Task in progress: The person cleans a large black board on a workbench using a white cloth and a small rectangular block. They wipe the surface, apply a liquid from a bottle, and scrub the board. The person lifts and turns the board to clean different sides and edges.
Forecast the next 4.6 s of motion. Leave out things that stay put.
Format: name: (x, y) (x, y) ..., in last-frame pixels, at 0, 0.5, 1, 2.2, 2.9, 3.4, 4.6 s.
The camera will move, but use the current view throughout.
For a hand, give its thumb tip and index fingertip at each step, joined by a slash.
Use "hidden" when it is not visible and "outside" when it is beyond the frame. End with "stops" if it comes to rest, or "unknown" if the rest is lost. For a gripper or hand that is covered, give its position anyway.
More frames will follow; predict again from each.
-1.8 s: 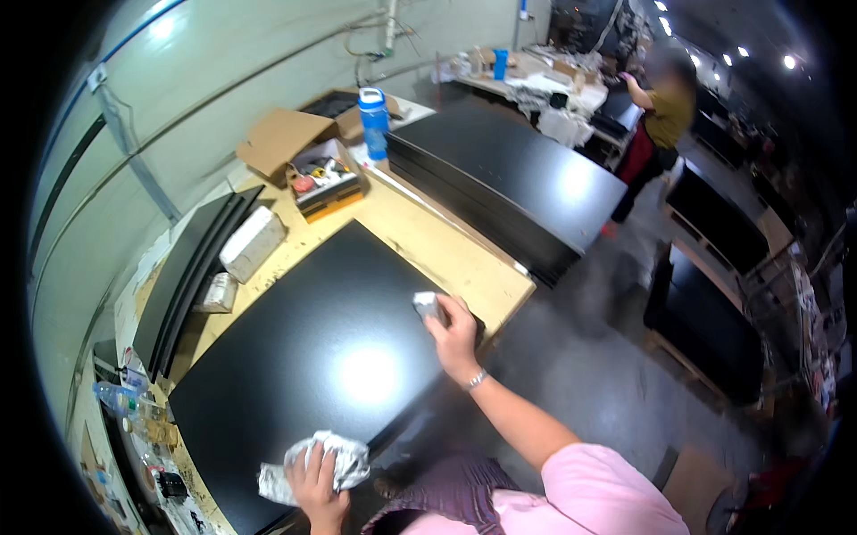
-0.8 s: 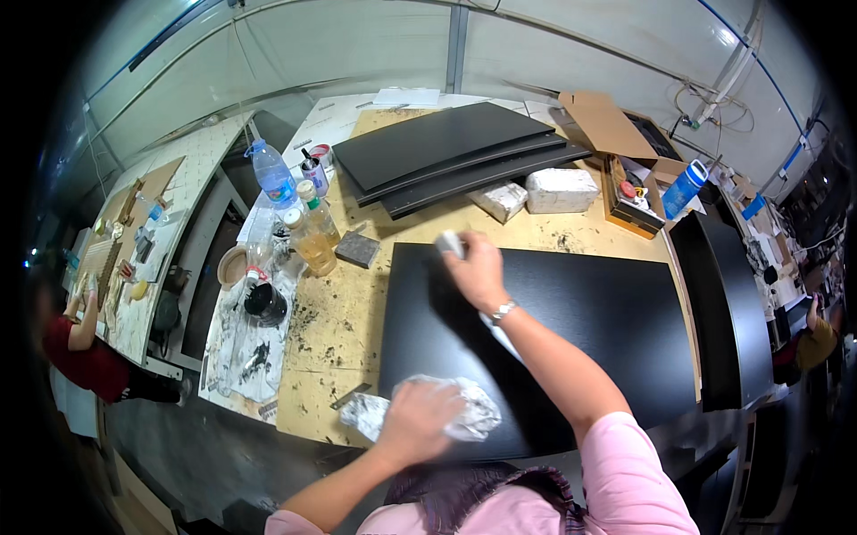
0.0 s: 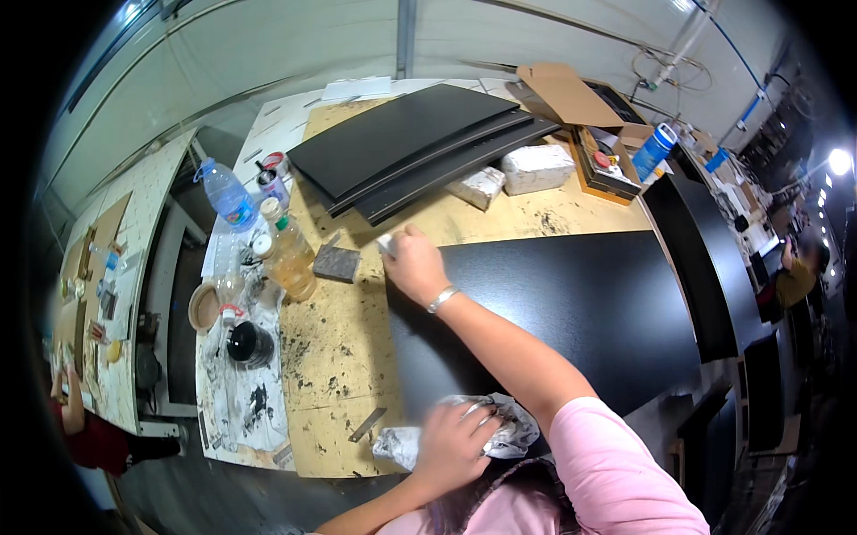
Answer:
large black board: (542, 328) (526, 333) (510, 328) (510, 332) (510, 335) (513, 331) (522, 322)
stained white cloth: (459, 428) (465, 428) (456, 419) (406, 409) (395, 403) (404, 400) (324, 465)
small rectangular sanding block: (387, 245) (509, 225) (641, 219) (642, 261) (702, 368) (656, 386) (382, 497)
left hand: (484, 449)/(496, 421) (473, 447)/(485, 422) (459, 434)/(453, 412) (412, 430)/(395, 403) (395, 418)/(382, 391) (404, 414)/(393, 388) (327, 473)/(307, 454)
right hand: (391, 251)/(399, 248) (525, 234)/(527, 231) (646, 223)/(645, 223) (665, 267)/(660, 254) (704, 372)/(709, 360) (676, 386)/(684, 375) (428, 509)/(423, 498)

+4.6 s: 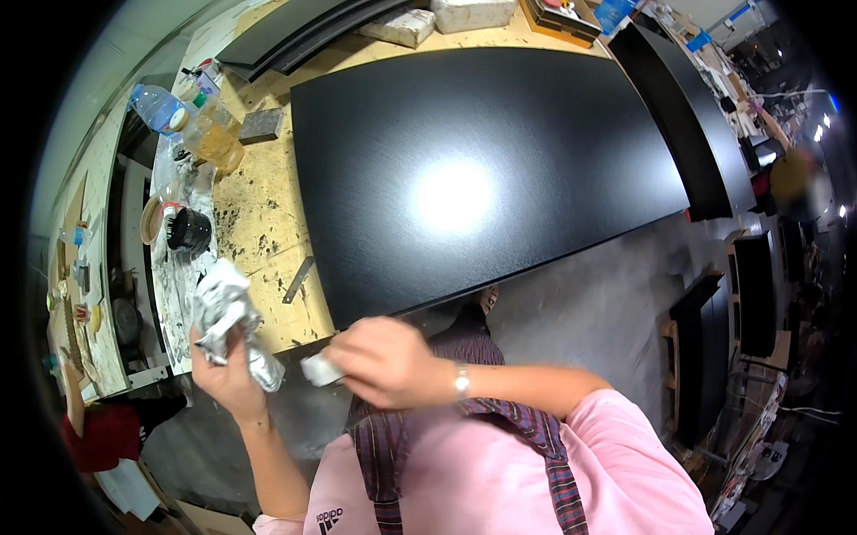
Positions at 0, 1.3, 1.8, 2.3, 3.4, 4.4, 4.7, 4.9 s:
large black board: (482, 174) (482, 174) (482, 174) (482, 174) (499, 163) (502, 158) (510, 140) (510, 140)
stained white cloth: (230, 318) (457, 260) (576, 206) (699, 199) (569, 66) (481, 137) (548, 123) (571, 132)
small rectangular sanding block: (323, 368) (239, 251) stops
left hand: (234, 327)/(213, 307) (223, 276)/(211, 262) (266, 206)/(265, 185) (464, 190)/(468, 178) (582, 68)/(565, 46) (457, 131)/(440, 105) (530, 101)/(524, 98) (587, 67)/(587, 64)
right hand: (350, 366)/(335, 346) (468, 310)/(445, 293) (567, 253)/(557, 220) (695, 219)/(702, 198) (649, 162)/(652, 167) (657, 158)/(663, 151) (586, 157)/(578, 113) (561, 159)/(545, 119)

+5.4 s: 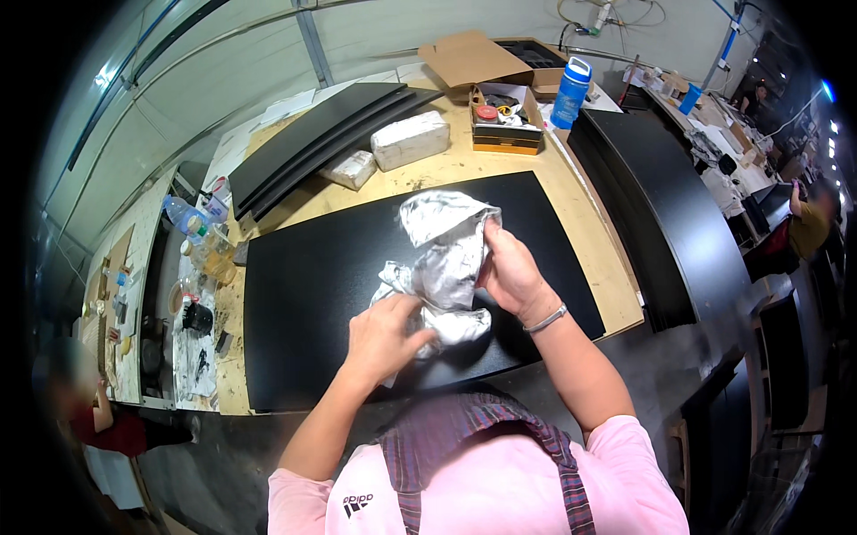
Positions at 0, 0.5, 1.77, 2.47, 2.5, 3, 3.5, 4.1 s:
stained white cloth: (439, 267) (500, 251) (445, 295) (374, 342) (373, 344) (267, 392) (256, 384) (244, 348)
left hand: (428, 324)/(415, 310) (458, 304)/(450, 293) (348, 277)/(354, 288) (276, 368)/(261, 349) (281, 373)/(262, 350) (235, 395)/(235, 373) (236, 379)/(244, 369) (227, 339)/(232, 324)
right hand: (485, 217)/(452, 223) (553, 202)/(517, 189) (519, 266)/(510, 234) (405, 298)/(410, 310) (397, 297)/(401, 308) (284, 287)/(284, 301) (226, 272)/(235, 253) (222, 282)/(206, 261)

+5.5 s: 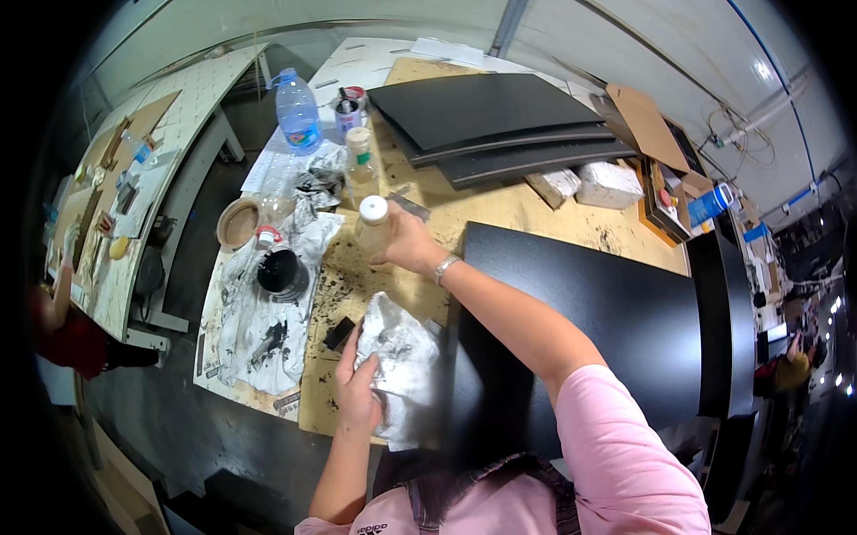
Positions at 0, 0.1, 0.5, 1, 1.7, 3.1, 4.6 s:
large black board: (583, 341) (583, 341) (564, 348) (564, 349) (577, 350) (598, 349) (574, 345)
stained white cloth: (402, 368) (407, 365) (435, 291) (441, 251) (478, 262) (648, 263) (619, 280)
left hand: (377, 359)/(369, 321) (384, 356)/(375, 318) (476, 295)/(486, 266) (459, 258)/(474, 237) (544, 262)/(532, 234) (672, 284)/(676, 273) (651, 309)/(656, 285)
right hand: (372, 257)/(379, 213) (396, 252)/(402, 209) (565, 242)/(575, 250) (561, 242)/(570, 251) (561, 236)/(563, 245) (689, 335)/(677, 350) (691, 334)/(678, 351)

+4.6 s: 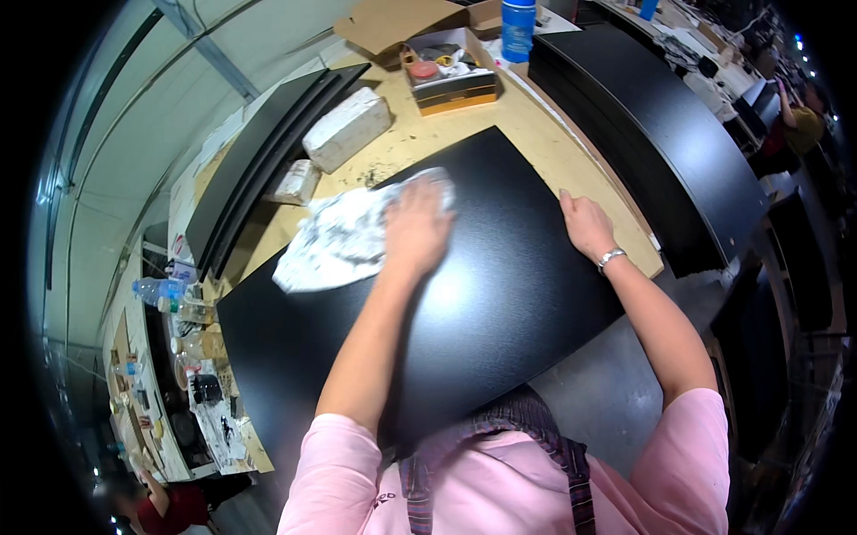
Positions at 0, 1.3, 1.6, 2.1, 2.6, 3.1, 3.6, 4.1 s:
large black board: (422, 301) (421, 287) (425, 294) (432, 288) (423, 292) (403, 303) stops
stained white cloth: (355, 234) (337, 261) (376, 205) (368, 193) (280, 258) (262, 301) (235, 323) (273, 329)
left hand: (448, 215)/(433, 183) (432, 239)/(432, 224) (465, 174)/(465, 171) (440, 182)/(442, 180) (300, 292)/(307, 285) (315, 307)/(318, 296) (283, 294)/(285, 284) (342, 305)/(339, 294)

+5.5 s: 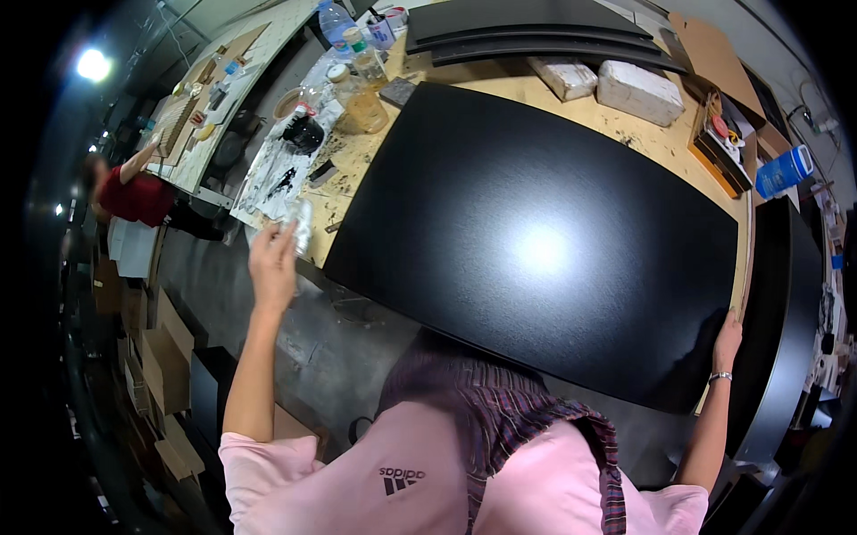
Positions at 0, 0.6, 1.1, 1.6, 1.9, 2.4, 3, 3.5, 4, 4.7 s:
stained white cloth: (300, 229) (538, 211) (529, 187) (530, 191) (528, 193) (526, 189) (517, 183) (517, 184) (500, 198) (546, 234)
small rectangular sanding block: (323, 174) (323, 174) (323, 174) (327, 172) (348, 150) (422, 74) (381, 113) (327, 231) (418, 356) (624, 407)
left hand: (292, 244)/(297, 225) (432, 293)/(440, 281) (325, 197)/(315, 176) (335, 189)/(335, 175) (346, 163)/(356, 150) (430, 85)/(433, 69) (394, 122)/(399, 105) (342, 248)/(342, 224) (428, 359)/(419, 337) (599, 401)/(610, 387)
right hand: (734, 305)/(725, 324) (541, 283)/(563, 240) (535, 250)/(552, 227) (538, 253)/(552, 230) (535, 254)/(550, 230) (528, 251)/(546, 229) (525, 243)/(543, 222) (527, 243)/(545, 222) (503, 249)/(528, 216) (729, 409)/(730, 401)

